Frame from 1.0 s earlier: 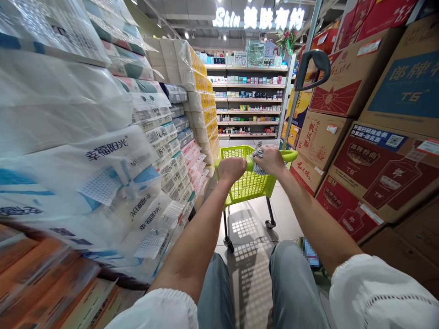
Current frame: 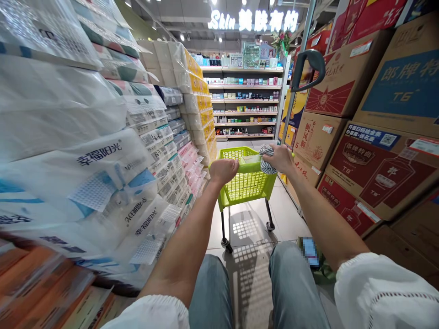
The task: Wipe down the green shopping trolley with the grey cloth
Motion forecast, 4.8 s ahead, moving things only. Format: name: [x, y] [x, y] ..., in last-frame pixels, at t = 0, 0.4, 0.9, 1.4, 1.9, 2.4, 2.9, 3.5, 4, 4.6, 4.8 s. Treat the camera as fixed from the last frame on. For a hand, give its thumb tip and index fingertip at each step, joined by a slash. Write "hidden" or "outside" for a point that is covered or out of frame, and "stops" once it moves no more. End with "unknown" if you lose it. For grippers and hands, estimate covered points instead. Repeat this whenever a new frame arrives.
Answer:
grey striped cloth: [267, 160] [261, 160] [272, 159] [254, 163] [248, 161] [264, 166] [269, 164] [260, 162] [259, 164] [274, 160] [271, 161]
left hand: [238, 160]/[231, 171] [241, 156]/[237, 162] [247, 156]/[244, 161] [241, 156]/[238, 162] [242, 158]/[241, 162] [239, 155]/[237, 162] [257, 158]/[254, 163] [254, 159]/[253, 163] [254, 160]/[253, 162] [250, 158]/[249, 163] [258, 158]/[256, 164]
right hand: [262, 155]/[265, 151] [258, 161]/[261, 154] [269, 156]/[270, 155] [254, 162]/[254, 157] [246, 164]/[246, 157] [263, 163]/[264, 155] [269, 162]/[268, 162] [260, 165]/[258, 161] [259, 165]/[258, 162] [271, 153]/[272, 148] [269, 161]/[268, 153]

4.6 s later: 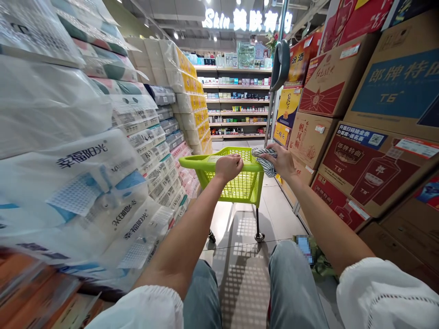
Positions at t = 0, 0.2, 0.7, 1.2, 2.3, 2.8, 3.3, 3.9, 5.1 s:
green shopping trolley: [233, 179] [233, 179] [232, 177] [232, 178] [242, 178] [241, 183] [245, 180] [254, 182] [253, 179]
grey striped cloth: [265, 161] [263, 162] [262, 162] [253, 165] [247, 169] [247, 172] [239, 178] [239, 179] [238, 176]
left hand: [242, 159]/[242, 164] [251, 159]/[248, 165] [256, 159]/[252, 166] [243, 162]/[241, 170] [238, 162]/[233, 169] [237, 163]/[232, 173] [230, 165]/[225, 172] [228, 163]/[223, 170] [227, 172]/[229, 173]
right hand: [262, 154]/[264, 148] [261, 162]/[260, 153] [264, 160]/[258, 156] [256, 165]/[249, 159] [247, 169]/[244, 162] [250, 174]/[248, 167] [239, 184]/[239, 178] [237, 187]/[237, 181] [236, 173]/[237, 167]

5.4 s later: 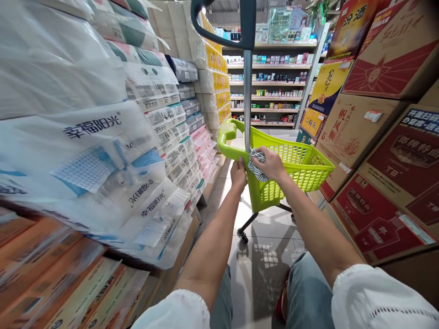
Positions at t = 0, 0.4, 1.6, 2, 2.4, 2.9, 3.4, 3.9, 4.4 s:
grey striped cloth: [257, 164] [251, 167] [257, 170] [260, 183] [259, 167] [260, 172] [258, 175] [255, 171] [242, 140]
right hand: [253, 158]/[255, 153] [247, 167]/[248, 158] [245, 176]/[240, 170] [247, 187]/[241, 183] [246, 173]/[240, 168] [248, 177]/[243, 172] [246, 178]/[241, 173] [244, 172]/[240, 166] [245, 134]/[248, 128]

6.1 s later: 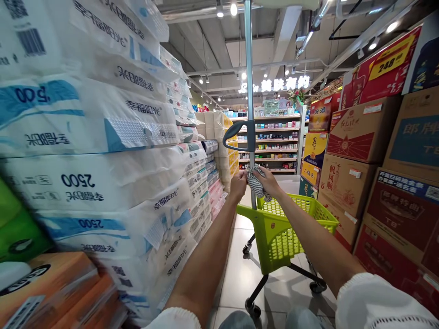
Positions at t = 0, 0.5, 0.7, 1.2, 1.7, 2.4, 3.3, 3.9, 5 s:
green shopping trolley: [284, 227] [282, 225] [283, 227] [282, 224] [282, 223] [279, 222] [279, 223] [277, 232] [283, 239]
grey striped cloth: [256, 182] [251, 171] [254, 182] [255, 197] [258, 207] [261, 209] [258, 217] [253, 224] [273, 230]
left hand: [247, 171]/[252, 175] [250, 174]/[253, 177] [250, 181]/[253, 183] [250, 197]/[253, 201] [251, 198]/[253, 204] [254, 202]/[253, 206] [252, 204]/[251, 208] [247, 209]/[245, 213] [248, 222]/[235, 216]
right hand: [254, 171]/[252, 170] [251, 156]/[252, 156] [253, 172]/[252, 171] [254, 186]/[254, 185] [254, 198]/[254, 197] [255, 213]/[259, 201] [256, 214]/[258, 207] [251, 221]/[254, 213] [271, 232]/[275, 221]

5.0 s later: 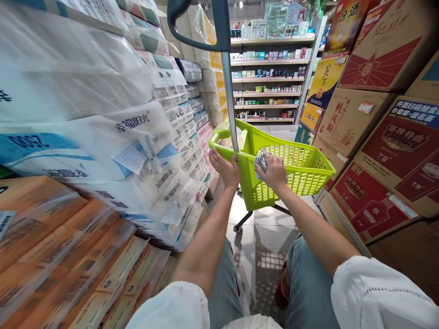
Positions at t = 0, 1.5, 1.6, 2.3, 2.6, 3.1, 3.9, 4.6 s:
green shopping trolley: [272, 169] [267, 166] [267, 167] [265, 163] [262, 164] [259, 161] stops
grey striped cloth: [262, 163] [258, 177] [258, 171] [257, 170] [254, 175] [249, 154] stops
left hand: [235, 154]/[221, 149] [223, 161]/[234, 159] [225, 161]/[235, 160] [225, 161]/[235, 161] [225, 161]/[233, 160] [246, 153]/[246, 147] [246, 151]/[245, 156] [245, 151]/[243, 156]
right hand: [259, 165]/[265, 155] [245, 179]/[242, 175] [245, 174]/[242, 169] [247, 172]/[243, 166] [246, 178]/[245, 170] [245, 153]/[249, 152] [246, 156]/[251, 152] [246, 157]/[250, 152]

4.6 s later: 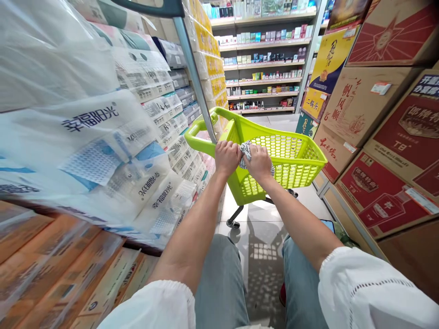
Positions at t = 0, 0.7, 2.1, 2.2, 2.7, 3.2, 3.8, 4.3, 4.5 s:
green shopping trolley: [257, 158] [257, 158] [255, 156] [255, 156] [255, 156] [251, 156] [244, 153] stops
grey striped cloth: [247, 154] [253, 157] [264, 160] [270, 162] [264, 159] [277, 163] [279, 166] [267, 166] [279, 167]
left hand: [242, 148]/[241, 153] [241, 148]/[239, 154] [260, 154]/[258, 158] [260, 153]/[257, 158] [259, 154]/[258, 159] [253, 152]/[251, 159] [264, 157]/[260, 163] stops
right hand: [243, 154]/[248, 148] [251, 158]/[256, 151] [263, 158]/[265, 147] [269, 158]/[272, 149] [261, 157]/[264, 148] [276, 160]/[278, 152] [279, 162]/[282, 156] [263, 163]/[267, 154] [279, 163]/[283, 156]

